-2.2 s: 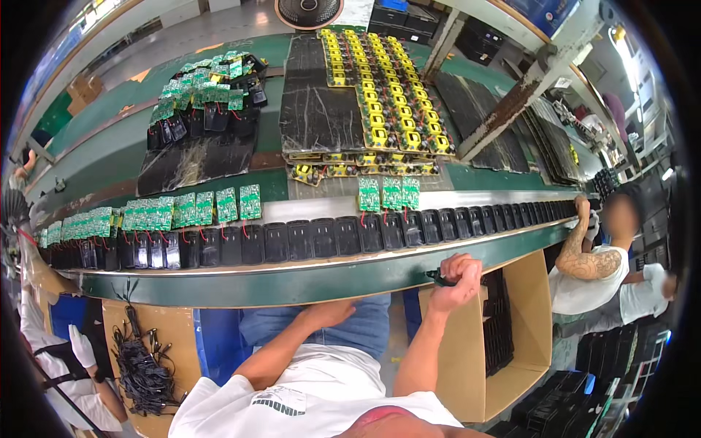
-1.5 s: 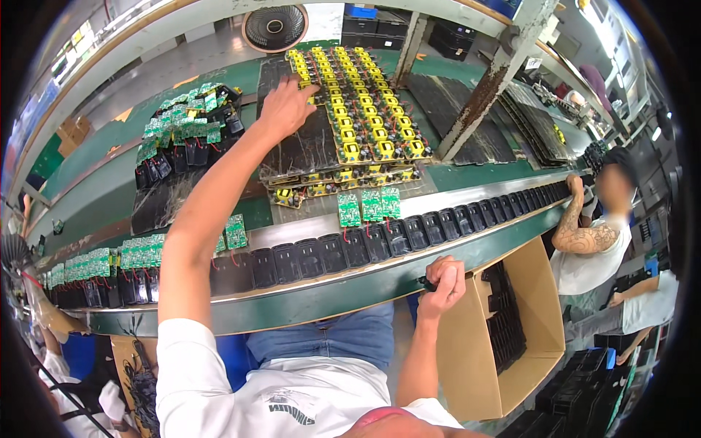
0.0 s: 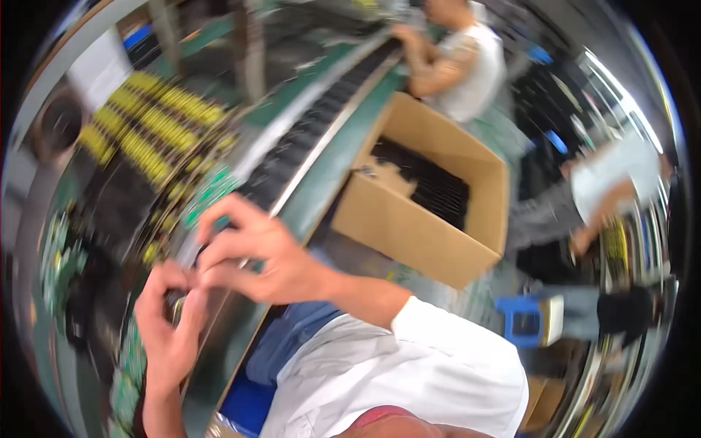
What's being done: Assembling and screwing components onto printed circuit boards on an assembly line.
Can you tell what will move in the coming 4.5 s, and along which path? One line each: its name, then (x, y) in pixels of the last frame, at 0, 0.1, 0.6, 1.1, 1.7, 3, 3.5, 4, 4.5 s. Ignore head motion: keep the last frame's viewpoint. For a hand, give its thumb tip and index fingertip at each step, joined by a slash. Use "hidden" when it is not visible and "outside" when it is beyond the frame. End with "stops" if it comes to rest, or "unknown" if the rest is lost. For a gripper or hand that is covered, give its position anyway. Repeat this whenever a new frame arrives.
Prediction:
green-handled cutting pliers: (228, 232) (230, 253) (183, 298) (193, 333) (186, 326) (202, 332) (200, 332) (176, 313) (187, 322)
green circuit board with yellow transformer: (177, 307) (166, 322) (167, 358) (169, 340) hidden (156, 328) hidden hidden hidden
left hand: (198, 300)/(196, 291) (199, 311)/(195, 304) (180, 346)/(175, 337) (183, 333)/(178, 322) (184, 331)/(180, 320) (181, 321)/(180, 324) (180, 316)/(177, 318) (183, 317)/(179, 318) (176, 313)/(167, 307)
right hand: (211, 275)/(211, 275) (212, 293)/(205, 291) (178, 249)/(163, 274) (189, 321)/(198, 328) (177, 305)/(186, 315) (208, 323)/(207, 321) (205, 323)/(207, 321) (164, 294)/(170, 297) (180, 315)/(184, 319)

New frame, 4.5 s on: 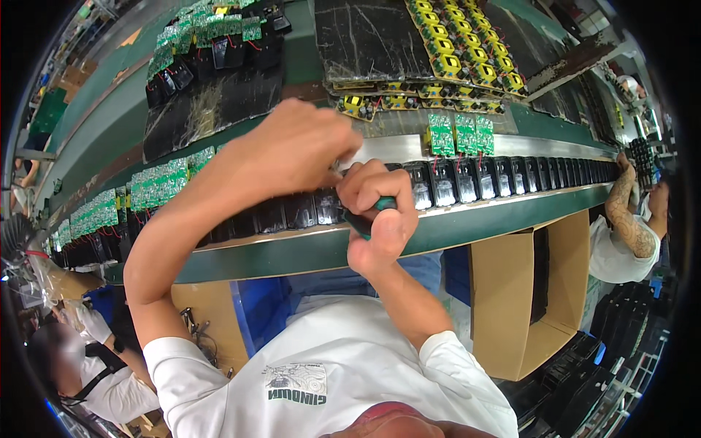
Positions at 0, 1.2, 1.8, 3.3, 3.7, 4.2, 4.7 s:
green-handled cutting pliers: (367, 216) (513, 209) (479, 221) (463, 201) (422, 212) (415, 232) (411, 202)
green circuit board with yellow transformer: hidden (403, 9) (438, 213) (357, 192) (332, 185) hidden hidden
left hand: (318, 176)/(315, 162) (385, 30)/(389, 2) (391, 233)/(453, 132) (364, 211)/(378, 197) (330, 194)/(340, 182) (331, 195)/(347, 179) (334, 198)/(348, 179)
right hand: (372, 205)/(361, 208) (481, 202)/(519, 148) (425, 239)/(433, 203) (489, 215)/(467, 168) (469, 212)/(416, 195) (446, 243)/(409, 226) (440, 195)/(410, 193)

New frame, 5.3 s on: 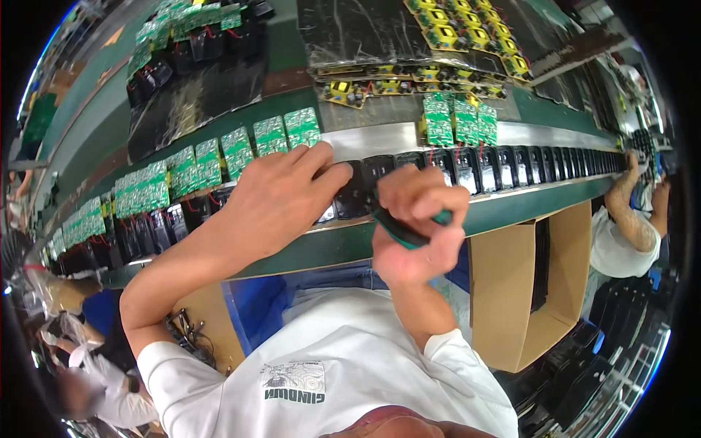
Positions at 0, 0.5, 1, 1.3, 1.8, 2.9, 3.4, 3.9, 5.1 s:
green-handled cutting pliers: (405, 223) (409, 241) (405, 221) (403, 208) (395, 201) (467, 282) (503, 288) (508, 225) (483, 203)
green circuit board with yellow transformer: hidden (328, 177) hidden hidden hidden (335, 127) stops
green circuit board with yellow transformer: hidden hidden hidden hidden hidden hidden (492, 83) (453, 216) (369, 211)
left hand: (322, 189)/(326, 181) (332, 178)/(332, 176) (330, 173)/(328, 172) (333, 177)/(329, 173) (331, 178)/(326, 169) (443, 89)/(434, 87) (452, 78)/(447, 74) (452, 228)/(471, 193) (407, 218)/(411, 209)
right hand: (449, 221)/(416, 210) (457, 264)/(420, 235) unknown

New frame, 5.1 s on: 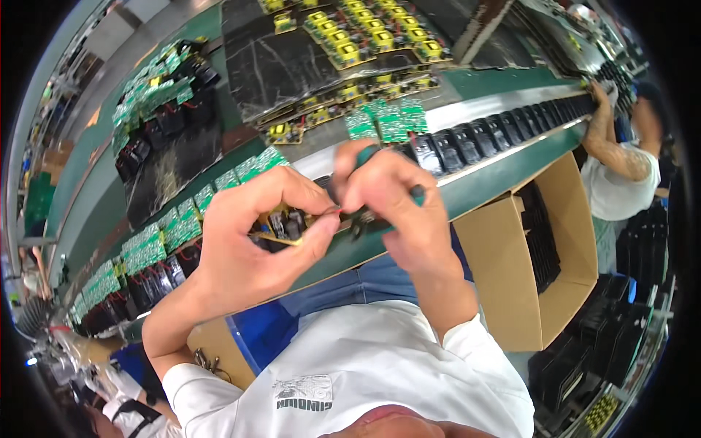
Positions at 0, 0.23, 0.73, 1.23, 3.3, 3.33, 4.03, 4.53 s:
green-handled cutting pliers: (381, 192) (405, 180) (369, 231) (364, 235) (368, 227) (367, 224) (355, 213) (391, 248)
green circuit board with yellow transformer: (282, 224) (276, 225) (293, 200) hidden (317, 199) (316, 199) hidden hidden
left hand: (324, 224)/(320, 216) (300, 224)/(302, 213) (301, 209)/(307, 194) (301, 210)/(309, 191) (315, 193)/(309, 197) (316, 194)/(309, 197) (311, 200)/(306, 189) (348, 116)/(337, 105)
right hand: (382, 181)/(358, 197) (453, 157)/(410, 140) (391, 231)/(368, 223) (382, 245)/(362, 232) (394, 222)/(371, 215) (392, 218)/(371, 212) (361, 206)/(353, 204) (387, 257)/(383, 251)

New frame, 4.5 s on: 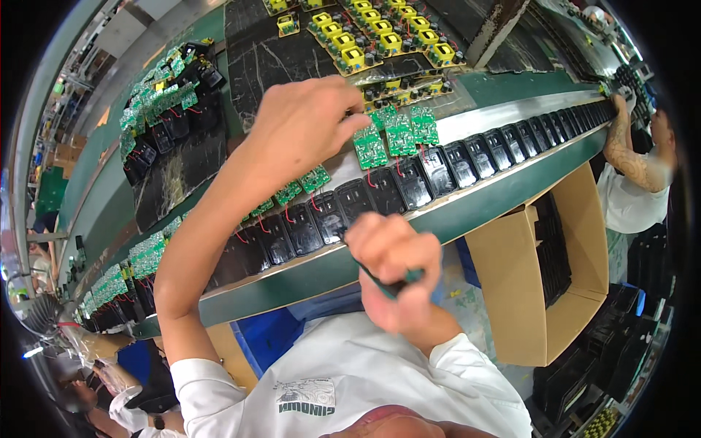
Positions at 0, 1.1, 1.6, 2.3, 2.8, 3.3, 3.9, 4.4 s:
green-handled cutting pliers: (389, 279) (446, 324) (478, 256) (458, 238) (464, 254) (457, 211) (372, 232) (406, 237)
green circuit board with yellow transformer: hidden hidden (382, 169) (361, 235) (360, 270) (398, 248) (292, 248) (321, 208)
left hand: (353, 126)/(341, 114) (360, 102)/(356, 99) (359, 189)/(349, 197) (362, 236)/(378, 182) (386, 284)/(383, 263) (392, 271)/(385, 254) (330, 257)/(327, 243) (329, 214)/(335, 200)
right hand: (383, 291)/(381, 280) (425, 346)/(428, 325) (427, 240)/(477, 182) (405, 241)/(410, 232) (405, 284)/(400, 268) (440, 242)/(437, 239) (425, 219)/(380, 202) (455, 231)/(409, 220)

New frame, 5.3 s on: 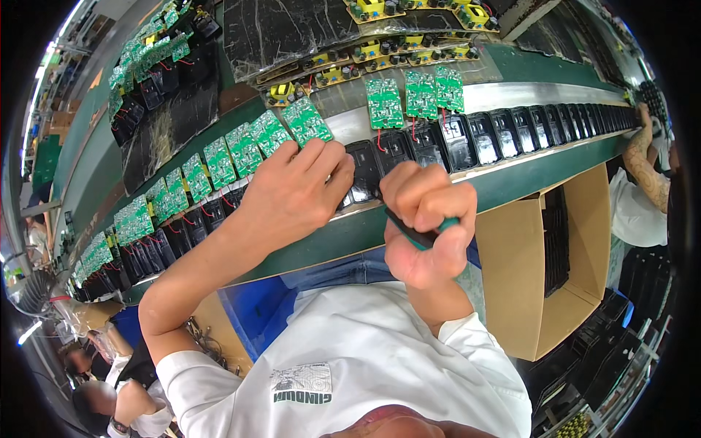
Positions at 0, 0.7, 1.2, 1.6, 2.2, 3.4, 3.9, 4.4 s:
green-handled cutting pliers: (417, 230) (420, 197) (423, 214) (426, 229) (424, 204) (408, 174) (420, 207) (353, 262)
green circuit board with yellow transformer: hidden hidden (348, 168) (351, 166) (353, 165) hidden hidden (383, 103)
left hand: (337, 176)/(342, 162) (341, 175)/(339, 166) (347, 164)/(349, 159) (348, 159)/(348, 157) (346, 162)/(347, 158) (358, 156)/(353, 152) (363, 135)/(367, 83) (361, 267)/(376, 204)
right hand: (449, 237)/(420, 222) (451, 188)/(428, 183) unknown

